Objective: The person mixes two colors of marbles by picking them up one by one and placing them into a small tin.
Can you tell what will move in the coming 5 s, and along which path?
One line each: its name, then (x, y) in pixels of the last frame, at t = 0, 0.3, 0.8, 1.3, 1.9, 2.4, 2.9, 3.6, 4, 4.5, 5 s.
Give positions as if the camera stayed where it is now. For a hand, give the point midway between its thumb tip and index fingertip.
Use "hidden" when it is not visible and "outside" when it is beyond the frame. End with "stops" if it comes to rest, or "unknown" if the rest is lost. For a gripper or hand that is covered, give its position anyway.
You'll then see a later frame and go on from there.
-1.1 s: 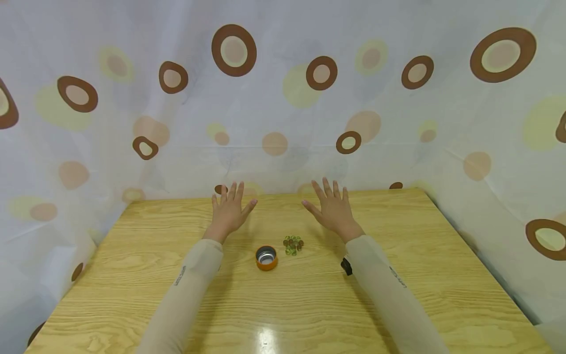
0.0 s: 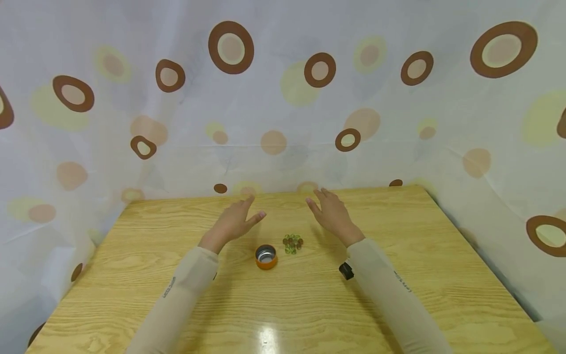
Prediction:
left hand: (267, 203) (270, 209) (275, 223) (275, 242) (273, 249) stops
right hand: (316, 194) (315, 197) (315, 203) (314, 206) (315, 210) (313, 211) (313, 215) (309, 224) (307, 226) (303, 230) (302, 232)

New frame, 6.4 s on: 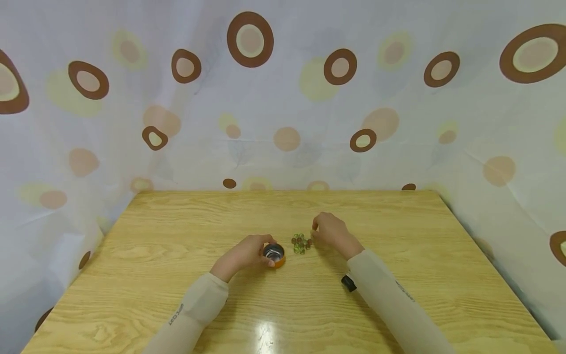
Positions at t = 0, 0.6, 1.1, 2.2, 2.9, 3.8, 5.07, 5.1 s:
green glass marble: (314, 232) (307, 231) (294, 236) (275, 253) hidden hidden hidden hidden
right hand: (318, 230) (311, 230) (299, 234) (284, 246) (304, 226) (315, 235) stops

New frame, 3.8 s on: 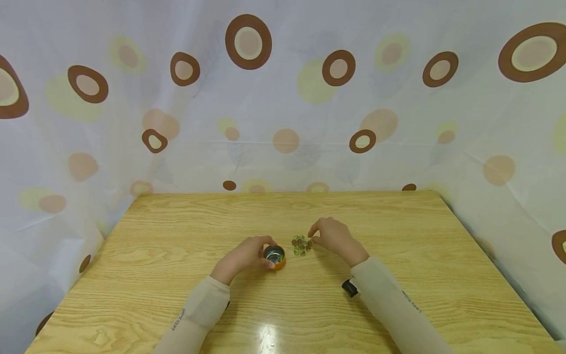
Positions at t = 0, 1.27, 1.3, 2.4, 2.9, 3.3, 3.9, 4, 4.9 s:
brown glass marble: (310, 244) (311, 241) (311, 241) (311, 242) (293, 244) (282, 247) (274, 249) (274, 249) hidden
right hand: (315, 237) (314, 239) (315, 239) (316, 241) (297, 244) (288, 246) (280, 248) (280, 249) (299, 232)

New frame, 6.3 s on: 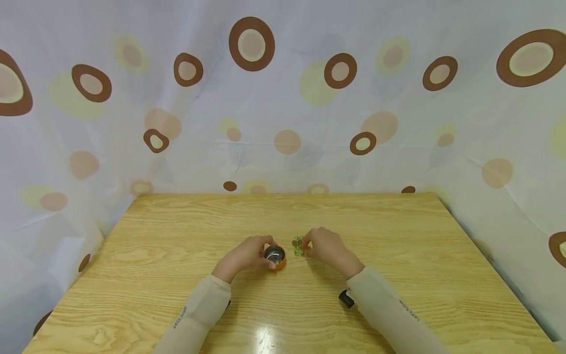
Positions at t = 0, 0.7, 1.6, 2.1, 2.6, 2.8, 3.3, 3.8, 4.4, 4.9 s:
green glass marble: (304, 247) (303, 247) (305, 249) (305, 246) (287, 248) (281, 248) (275, 252) (275, 260) hidden hidden
right hand: (310, 248) (307, 249) (310, 252) (309, 248) (293, 247) (287, 247) (280, 250) (282, 245) (295, 238) (302, 245)

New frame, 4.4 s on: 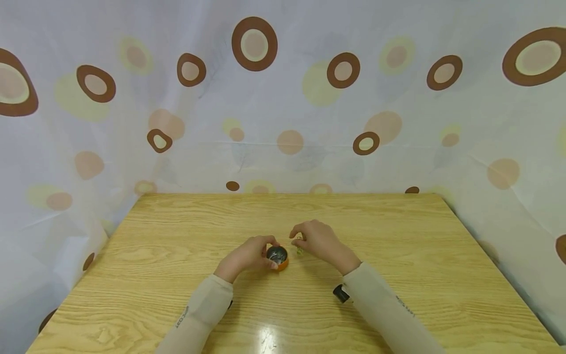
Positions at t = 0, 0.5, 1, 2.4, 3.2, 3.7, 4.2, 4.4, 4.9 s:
brown glass marble: hidden (298, 244) (299, 246) (298, 251) (281, 248) (276, 252) (278, 252) hidden hidden
right hand: (297, 238) (304, 245) (305, 248) (306, 251) (287, 247) (283, 252) (284, 250) (288, 245) (306, 232)

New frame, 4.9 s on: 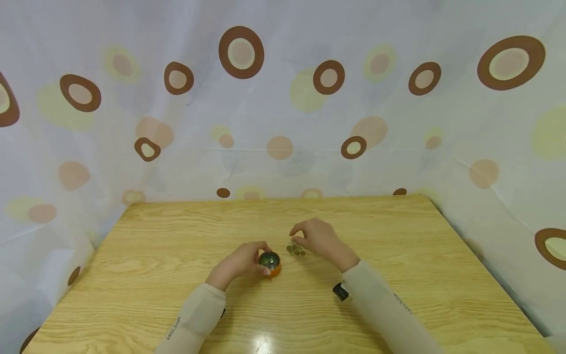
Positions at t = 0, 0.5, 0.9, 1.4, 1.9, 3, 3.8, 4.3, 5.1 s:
green glass marble: (302, 253) (302, 253) (303, 252) (303, 252) (306, 256) (293, 247) (276, 256) (272, 258) hidden
right hand: (296, 236) (308, 242) (307, 248) (308, 250) (310, 255) (298, 248) (282, 255) (278, 257) (291, 243)

